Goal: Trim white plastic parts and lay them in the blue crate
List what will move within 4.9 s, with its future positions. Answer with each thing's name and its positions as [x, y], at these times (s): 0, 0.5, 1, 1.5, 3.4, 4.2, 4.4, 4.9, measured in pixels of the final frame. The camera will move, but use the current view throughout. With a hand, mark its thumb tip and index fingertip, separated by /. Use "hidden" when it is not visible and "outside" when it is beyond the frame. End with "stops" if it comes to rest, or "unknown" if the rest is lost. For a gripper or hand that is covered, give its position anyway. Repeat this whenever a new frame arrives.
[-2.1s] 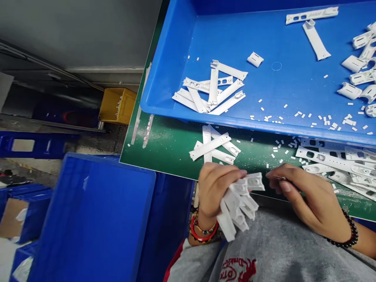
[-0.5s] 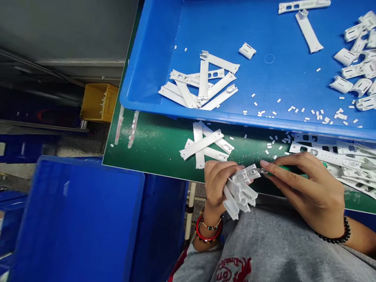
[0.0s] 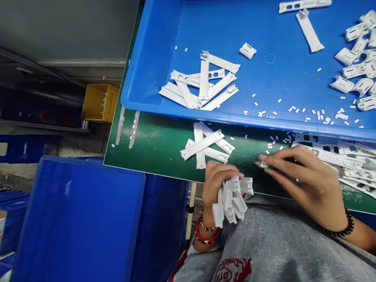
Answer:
green-handled trimming cutter: [269, 166] [264, 163] [264, 186] [266, 183] [272, 189] [277, 182] [276, 186] [276, 186]
bunch of white plastic parts: [233, 199] [233, 195] [237, 193] [238, 194] [232, 208] [240, 191] [241, 191] [240, 194]
left hand: [248, 182]/[243, 177] [246, 180]/[243, 177] [248, 178]/[243, 173] [250, 182]/[245, 173] [253, 182]/[245, 185] [260, 180]/[250, 177] [260, 178]/[250, 175] [251, 172]/[248, 177]
right hand: [271, 170]/[259, 162] [268, 170]/[256, 161] [256, 186]/[262, 191] [257, 184]/[264, 190] [261, 195]/[256, 183] [281, 190]/[264, 178] [275, 191]/[263, 185] [276, 190]/[260, 174]

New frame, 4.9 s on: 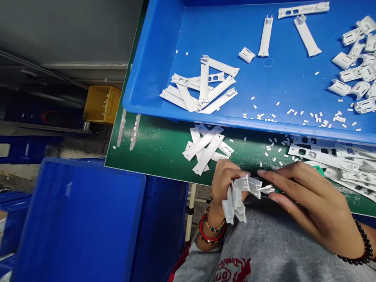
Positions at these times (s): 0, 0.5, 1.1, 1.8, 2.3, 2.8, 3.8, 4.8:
green-handled trimming cutter: [274, 189] [274, 189] [274, 185] [271, 197] [270, 197] [267, 217] [280, 182] [267, 183]
bunch of white plastic parts: [239, 196] [239, 200] [240, 200] [244, 200] [244, 199] [243, 192] [194, 144] [247, 200]
left hand: [250, 175]/[247, 179] [250, 174]/[245, 182] [248, 173]/[244, 180] [252, 176]/[247, 181] [251, 174]/[247, 180] [248, 172]/[245, 177] [207, 141]/[191, 140] [251, 178]/[252, 174]
right hand: [274, 192]/[258, 177] [277, 193]/[266, 193] [281, 187]/[268, 186] [261, 197]/[270, 203] [262, 196]/[272, 203] [260, 215]/[272, 221] [272, 186]/[277, 191] [268, 188]/[255, 182]

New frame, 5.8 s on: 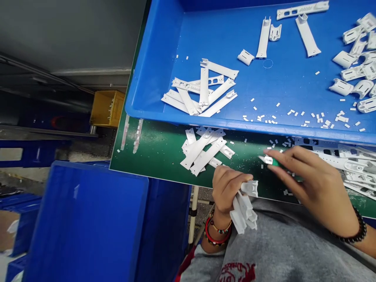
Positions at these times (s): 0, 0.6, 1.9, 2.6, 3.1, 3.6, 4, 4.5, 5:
green-handled trimming cutter: [272, 161] [271, 187] [290, 175] [280, 178] [276, 181] [284, 161] [271, 175] [285, 173] [274, 183]
bunch of white plastic parts: [246, 202] [248, 202] [198, 184] [248, 189] [251, 191] [248, 190] [250, 190] [248, 189] [252, 187]
right hand: [275, 172]/[265, 159] [259, 190]/[273, 195] [284, 183]/[280, 188] [270, 193]/[259, 173] [274, 186]/[262, 171] [283, 170]/[277, 155] [274, 178]/[265, 168] [286, 172]/[275, 173] [263, 184]/[272, 190]

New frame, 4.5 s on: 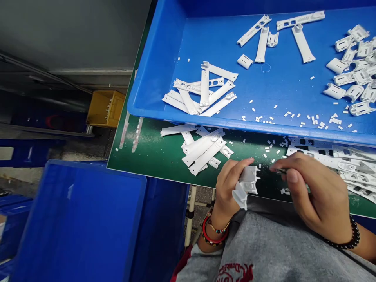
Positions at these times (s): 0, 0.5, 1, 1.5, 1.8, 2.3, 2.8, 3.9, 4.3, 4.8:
green-handled trimming cutter: [281, 171] [270, 180] [286, 181] [284, 173] [275, 177] [266, 178] [271, 162] [272, 187] [272, 189] [288, 187]
bunch of white plastic parts: [246, 186] [249, 185] [241, 189] [188, 149] [245, 189] [248, 187] [246, 196] [250, 194] [250, 195] [201, 163]
left hand: [248, 177]/[254, 163] [252, 178]/[253, 161] [237, 180]/[236, 152] [184, 154]/[184, 130] [255, 190]/[242, 178] [256, 186]/[253, 172] [253, 191]/[253, 177] [257, 195]/[255, 176] [258, 195]/[256, 176] [204, 158]/[202, 144]
right hand: [282, 170]/[272, 171] [260, 181]/[269, 187] [276, 184]/[283, 193] [280, 178]/[281, 185] [277, 181]/[266, 179] [272, 184]/[256, 174] [277, 173]/[265, 160] [261, 187]/[276, 196] [260, 187]/[277, 199] [277, 189]/[282, 198]

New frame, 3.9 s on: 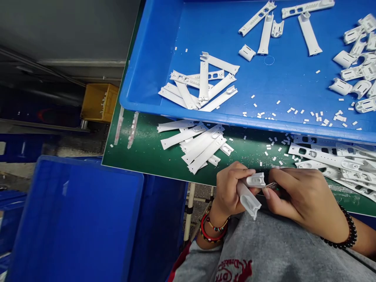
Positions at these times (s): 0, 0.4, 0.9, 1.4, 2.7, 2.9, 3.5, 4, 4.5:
green-handled trimming cutter: [274, 186] [274, 187] [291, 186] [272, 187] [263, 170] [271, 175] [266, 195] [258, 178] [251, 147]
bunch of white plastic parts: [251, 193] [251, 194] [200, 161] [244, 183] [242, 181] [244, 180] [249, 188] [180, 200] hidden
left hand: [259, 195]/[256, 175] [259, 194]/[257, 175] [203, 156]/[201, 140] [246, 172]/[247, 182] [244, 169]/[244, 179] [245, 168]/[244, 180] [249, 173]/[247, 185] [201, 169]/[197, 173] [218, 154]/[181, 126]
right hand: [263, 187]/[277, 195] [262, 186]/[278, 198] [281, 189]/[284, 198] [273, 194]/[257, 187] [265, 177]/[257, 165] [274, 178]/[263, 177] [254, 195]/[266, 200] [248, 209]/[256, 188] [249, 185]/[249, 145]

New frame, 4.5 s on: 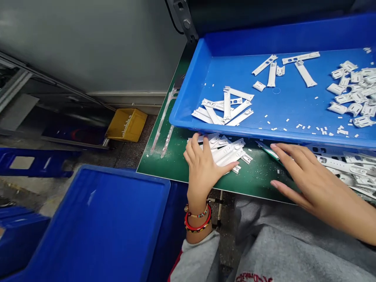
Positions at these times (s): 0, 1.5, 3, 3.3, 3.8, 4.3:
green-handled trimming cutter: [270, 152] [299, 186] [299, 186] [299, 186] hidden hidden
stack of white plastic strips: [222, 151] [203, 153] [204, 149] [92, 175] [133, 227] [138, 232]
left hand: [238, 162]/[209, 138] [205, 152]/[197, 151] [202, 161]/[197, 154] [111, 189]/[100, 182] [136, 228]/[121, 224] [132, 230]/[122, 225]
right hand: [272, 184]/[269, 150] [230, 159]/[224, 151] [253, 169]/[240, 157] [208, 196]/[220, 196] [143, 208]/[153, 208] unknown

